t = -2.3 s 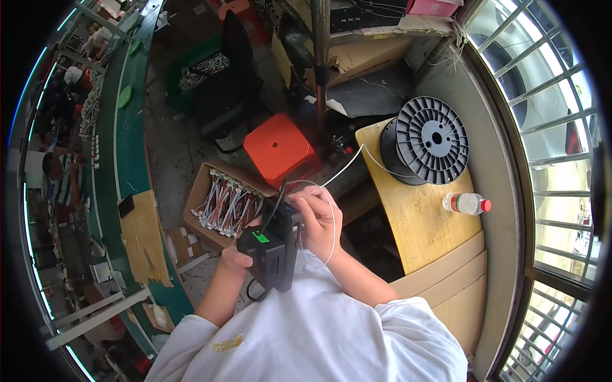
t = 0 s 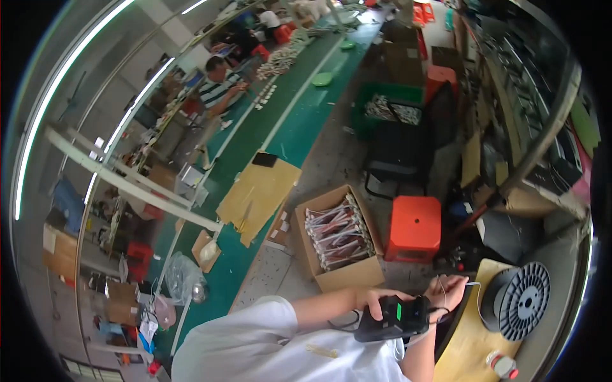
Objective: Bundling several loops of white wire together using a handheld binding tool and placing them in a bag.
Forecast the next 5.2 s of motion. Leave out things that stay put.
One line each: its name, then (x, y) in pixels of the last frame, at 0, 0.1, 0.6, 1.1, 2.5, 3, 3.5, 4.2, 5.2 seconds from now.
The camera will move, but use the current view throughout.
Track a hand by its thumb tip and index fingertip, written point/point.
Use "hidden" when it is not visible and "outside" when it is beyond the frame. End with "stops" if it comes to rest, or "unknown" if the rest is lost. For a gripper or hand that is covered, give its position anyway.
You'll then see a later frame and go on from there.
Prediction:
black handheld device with battery pack: (394, 319) (393, 325) (384, 308) (381, 332) hidden (395, 292) (343, 291) (336, 279) (322, 262)
loops of white wire: (445, 294) (430, 281) (435, 295) (432, 306) (438, 303) (449, 288) (412, 290) (400, 280) (403, 264)
left hand: (370, 319)/(414, 306) (371, 325)/(421, 312) (367, 304)/(395, 289) (352, 325)/(404, 318) (226, 202)/(230, 195) (370, 293)/(410, 271) (314, 295)/(362, 282) (313, 278)/(350, 255) (297, 252)/(318, 241)
right hand: (464, 275)/(448, 284) (464, 275)/(448, 285) (464, 282)/(447, 295) (418, 289)/(416, 302) (538, 329)/(537, 326) (469, 257)/(459, 263) (552, 242)/(548, 241) (562, 267)/(559, 261) (566, 262)/(563, 262)

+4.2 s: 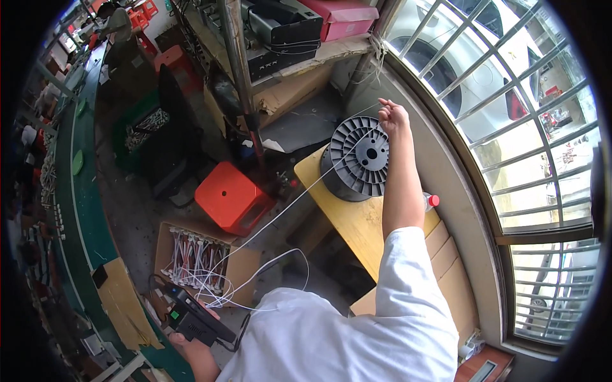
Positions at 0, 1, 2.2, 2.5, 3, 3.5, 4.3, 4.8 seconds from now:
black handheld device with battery pack: (194, 318) (181, 312) (262, 284) (196, 277) (242, 293) (285, 270) (302, 258) (257, 272)
loops of white wire: (229, 271) (210, 264) (295, 245) (232, 229) (281, 266) (314, 259) (325, 222) (288, 255)
left hand: (180, 337)/(184, 291) (161, 326)/(164, 302) (237, 305)/(256, 257) (182, 296)/(196, 254) (214, 301)/(253, 267) (262, 271)/(292, 252) (293, 271)/(304, 246) (241, 264)/(270, 252)
right hand: (389, 102)/(381, 100) (385, 96)/(380, 99) (403, 121)/(399, 119) (263, 180)/(264, 192) (291, 304)/(291, 303) (335, 283)/(333, 282) (325, 121)/(322, 123) (300, 290)/(293, 284)

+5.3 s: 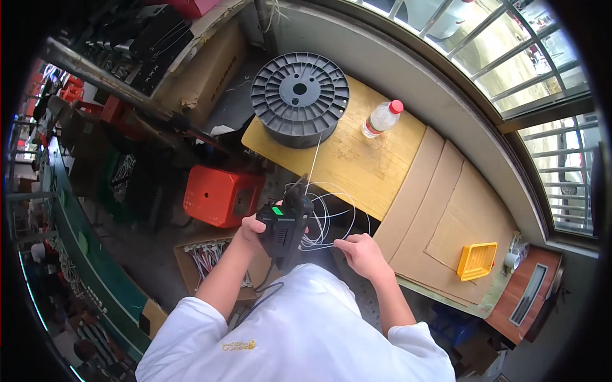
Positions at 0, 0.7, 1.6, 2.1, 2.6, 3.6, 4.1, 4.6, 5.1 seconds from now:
black handheld device with battery pack: (285, 224) (296, 183) (249, 169) (174, 282) (218, 263) (273, 248) (176, 294) (215, 270) (270, 244)
loops of white wire: (325, 218) (317, 201) (237, 128) (188, 245) (234, 214) (277, 191) (199, 256) (223, 229) (315, 229)
left hand: (257, 227)/(299, 208) (278, 183)/(301, 175) (239, 182)/(252, 155) (159, 293)/(164, 274) (199, 274)/(220, 239) (258, 274)/(272, 232) (165, 308)/(168, 284) (204, 281)/(211, 256) (252, 248)/(281, 224)
right hand: (346, 249)/(339, 244) (332, 207)/(333, 208) (231, 87)/(229, 91) (362, 109)/(359, 112) (239, 241)/(237, 240) (328, 53)/(322, 65) (296, 183)/(297, 192) (274, 189)/(277, 195) (300, 257)/(297, 248)

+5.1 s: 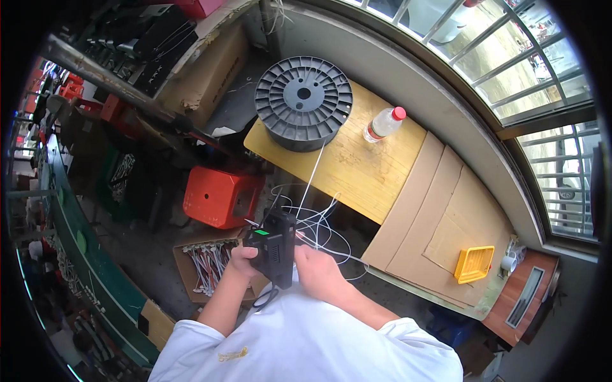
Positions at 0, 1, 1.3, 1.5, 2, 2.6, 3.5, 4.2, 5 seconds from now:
black handheld device with battery pack: (274, 248) (287, 237) (245, 236) (224, 229) (281, 274) (275, 243) (258, 296) (289, 290) (263, 306)
loops of white wire: (318, 234) (292, 194) (267, 194) (254, 197) (283, 210) (272, 202) (276, 264) (252, 295) (237, 301)
yellow-handled scissors: (189, 357) (189, 357) (189, 357) (189, 357) (189, 357) (189, 357) (189, 357) (189, 357) (188, 344)
left hand: (256, 253)/(284, 228) (266, 258)/(296, 223) (228, 250)/(255, 215) (201, 236)/(234, 204) (259, 294)/(290, 259) (261, 266)/(278, 225) (235, 309)/(261, 269) (272, 298)/(280, 287) (251, 286)/(245, 271)
right hand: (302, 261)/(300, 252) (368, 108)/(362, 113) (258, 115)/(257, 117) (278, 229)/(277, 232) (305, 159)/(305, 170) (342, 59)/(343, 58) (289, 306)/(279, 300) (196, 332)/(194, 329) (196, 348)/(196, 343)

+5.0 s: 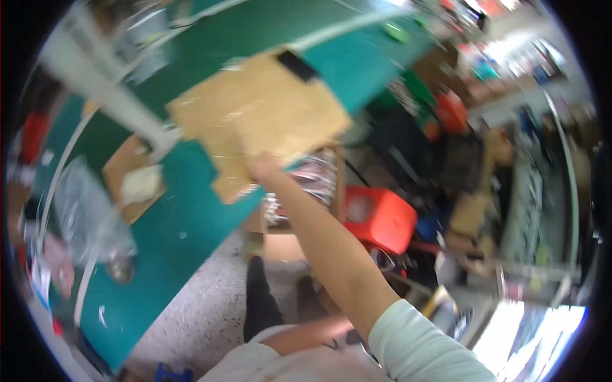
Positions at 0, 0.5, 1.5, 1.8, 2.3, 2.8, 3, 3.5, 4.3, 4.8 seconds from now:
black handheld device with battery pack: (380, 327) (387, 319) (342, 307) (179, 358) (128, 316) (177, 240) (192, 214) (186, 226) stops
loops of white wire: (377, 301) (394, 302) (374, 277) (195, 311) (111, 291) (100, 259) (94, 283) (75, 328) (51, 285) (69, 220)
yellow-handled scissors: (256, 160) (437, 361) (369, 331) (334, 264) (228, 172) stops
left hand: (381, 308)/(387, 299) (384, 321)/(387, 312) (319, 313)/(325, 290) (175, 378)/(168, 325) (144, 325)/(123, 297) (113, 278)/(111, 272) (94, 300)/(95, 299) (76, 350)/(75, 348) unknown
right hand: (244, 170)/(250, 171) (441, 358)/(427, 368) (364, 333)/(370, 337) (329, 275)/(334, 273) (163, 263)/(167, 242) (179, 249)/(189, 223) (192, 217)/(197, 205) (188, 209)/(193, 185) (203, 174)/(209, 183) (188, 122)/(189, 112)

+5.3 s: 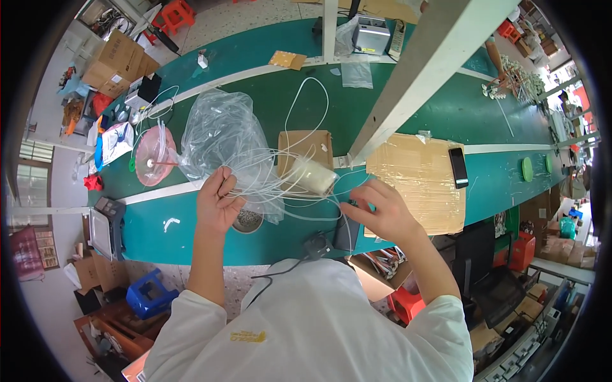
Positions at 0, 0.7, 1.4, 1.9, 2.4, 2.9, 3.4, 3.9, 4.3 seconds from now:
loops of white wire: (282, 180) (273, 215) (277, 217) (280, 209) (204, 149) (214, 149) (241, 157) (266, 160) (265, 162)
left hand: (218, 169)/(224, 174) (222, 185)/(225, 199) (216, 191)/(217, 204) (229, 181)/(232, 189) (148, 126)/(150, 116) (135, 108)/(140, 88) (193, 169)/(177, 175) (279, 214)/(279, 207) (272, 187)/(294, 204)
right hand: (360, 207)/(350, 201) (433, 198)/(417, 216) (308, 277)/(304, 272) (348, 252)/(348, 247) (547, 234)/(543, 233) (545, 216)/(536, 213) (482, 209)/(470, 210) (289, 231)/(290, 227) (299, 237)/(297, 231)

